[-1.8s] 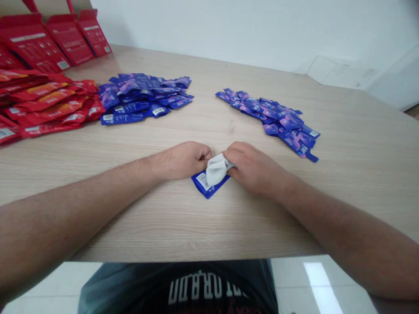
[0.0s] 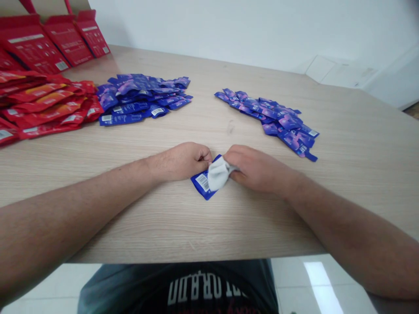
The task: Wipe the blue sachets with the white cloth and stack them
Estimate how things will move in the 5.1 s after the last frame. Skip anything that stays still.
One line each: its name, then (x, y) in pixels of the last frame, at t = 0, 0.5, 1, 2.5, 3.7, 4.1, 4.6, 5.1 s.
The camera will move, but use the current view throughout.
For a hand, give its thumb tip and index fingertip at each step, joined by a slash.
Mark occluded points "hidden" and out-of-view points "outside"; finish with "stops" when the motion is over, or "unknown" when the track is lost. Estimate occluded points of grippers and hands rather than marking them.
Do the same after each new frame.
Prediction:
white cloth: (219, 174) (250, 131) (254, 126) (210, 177) (204, 212) (212, 208) (225, 166) (216, 173)
blue sachet: (207, 179) (210, 156) (220, 170) (211, 190) (206, 177) (207, 179) (213, 183) (210, 190)
left hand: (209, 166)/(208, 171) (205, 150)/(202, 152) (219, 179)/(212, 169) (208, 167)/(207, 172) stops
right hand: (227, 175)/(224, 175) (242, 142)/(242, 129) (247, 136)/(246, 122) (225, 173)/(223, 174) (219, 188)/(213, 191) (223, 189)/(220, 190) (231, 171)/(228, 170) (231, 171)/(228, 170)

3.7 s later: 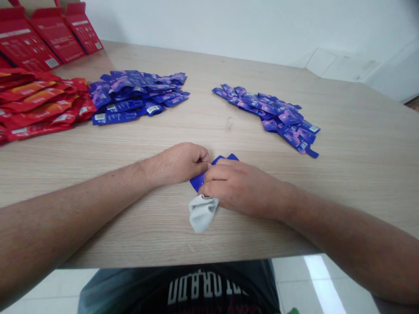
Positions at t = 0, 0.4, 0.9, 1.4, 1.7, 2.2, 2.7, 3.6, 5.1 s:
white cloth: (203, 212) (211, 208) (224, 164) (215, 172) (221, 163) (215, 196) (224, 175) (201, 190) (200, 192)
blue sachet: (205, 176) (206, 178) (212, 182) (209, 189) (212, 183) (204, 180) (208, 182) (212, 197) (212, 198)
right hand: (218, 188)/(212, 190) (222, 188)/(219, 190) (231, 169)/(228, 169) (230, 170)/(228, 168) (231, 168)/(229, 166) (228, 180)/(227, 181) (231, 175)/(229, 175) (216, 183)/(213, 182) (219, 183)/(217, 182)

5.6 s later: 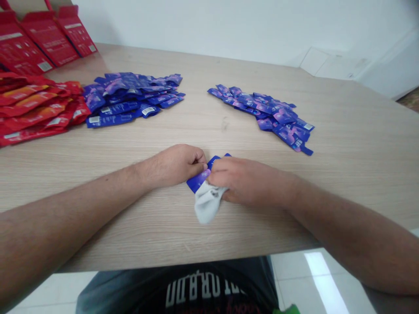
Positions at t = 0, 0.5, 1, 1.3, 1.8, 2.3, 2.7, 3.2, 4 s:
white cloth: (208, 201) (222, 156) (195, 195) (218, 155) (208, 184) (212, 183) (219, 173) (207, 172) (229, 158)
blue sachet: (202, 178) (209, 179) (207, 198) (209, 180) (195, 182) (198, 181) (204, 182) (207, 190) (202, 168)
left hand: (202, 167)/(202, 173) (204, 167)/(201, 173) (202, 167)/(201, 173) (203, 167)/(200, 173) (202, 167)/(202, 173) (202, 166)/(201, 173) (203, 167)/(202, 173) (203, 167)/(201, 172) (197, 157)/(193, 162)
right hand: (217, 190)/(216, 190) (228, 166)/(227, 163) (213, 185)/(211, 185) (226, 165)/(225, 162) (224, 176)/(222, 174) (220, 180)/(220, 178) (227, 174)/(226, 173) (220, 174)/(218, 172) (235, 165)/(230, 161)

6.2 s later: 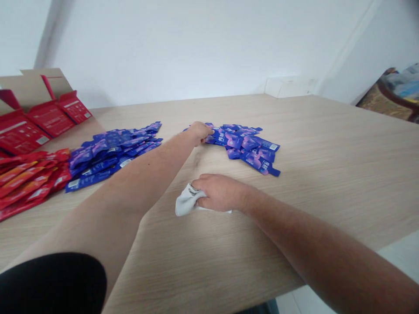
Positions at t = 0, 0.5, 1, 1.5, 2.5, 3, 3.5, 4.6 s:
white cloth: (189, 201) (185, 246) (187, 243) (187, 246) (167, 237) (166, 269) (180, 220) (181, 220)
blue sachet: hidden (170, 191) (178, 206) (177, 213) (181, 240) (174, 224) (175, 236) (174, 235)
right hand: (197, 203)/(195, 197) (197, 248)/(185, 246) (199, 250)/(185, 247) (197, 250)/(187, 248) (183, 225)/(183, 224) (178, 240)/(178, 241) (187, 224)/(187, 223) (190, 223)/(189, 221)

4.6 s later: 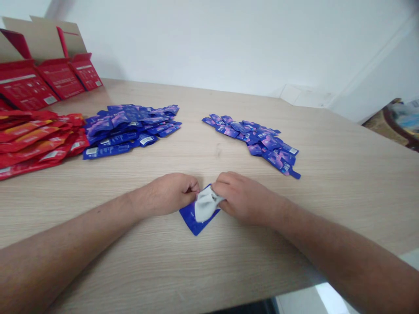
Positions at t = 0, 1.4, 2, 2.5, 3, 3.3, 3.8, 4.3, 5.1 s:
white cloth: (207, 204) (208, 220) (200, 220) (208, 224) (209, 200) (210, 209) (204, 206) (202, 226) (193, 240)
blue sachet: (197, 218) (195, 211) (191, 210) (195, 211) (198, 214) (196, 212) (195, 220) (194, 211) (193, 207)
right hand: (216, 208)/(214, 206) (219, 214)/(217, 212) (217, 213)/(216, 211) (220, 214)/(219, 213) (220, 205)/(219, 203) (221, 209)/(219, 206) (219, 206)/(217, 203) (218, 213)/(217, 211) (212, 219)/(210, 218)

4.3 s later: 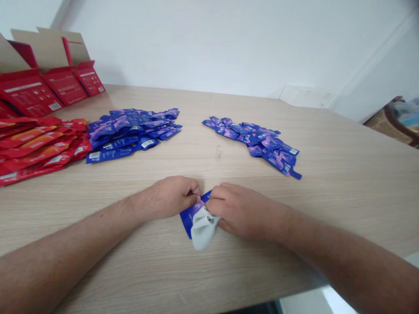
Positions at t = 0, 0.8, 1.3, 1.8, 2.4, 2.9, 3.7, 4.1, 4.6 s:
white cloth: (204, 228) (195, 241) (205, 230) (209, 202) (197, 237) (208, 229) (210, 220) (210, 217) (212, 193)
blue sachet: (195, 212) (195, 209) (197, 209) (202, 217) (194, 209) (198, 210) (198, 211) (197, 210) (203, 212)
right hand: (219, 214)/(218, 212) (213, 221)/(211, 219) (217, 218)/(215, 217) (217, 207)/(216, 204) (214, 219)/(213, 218) (219, 218)/(218, 217) (221, 213)/(220, 212) (220, 213)/(218, 211) (222, 201)/(219, 198)

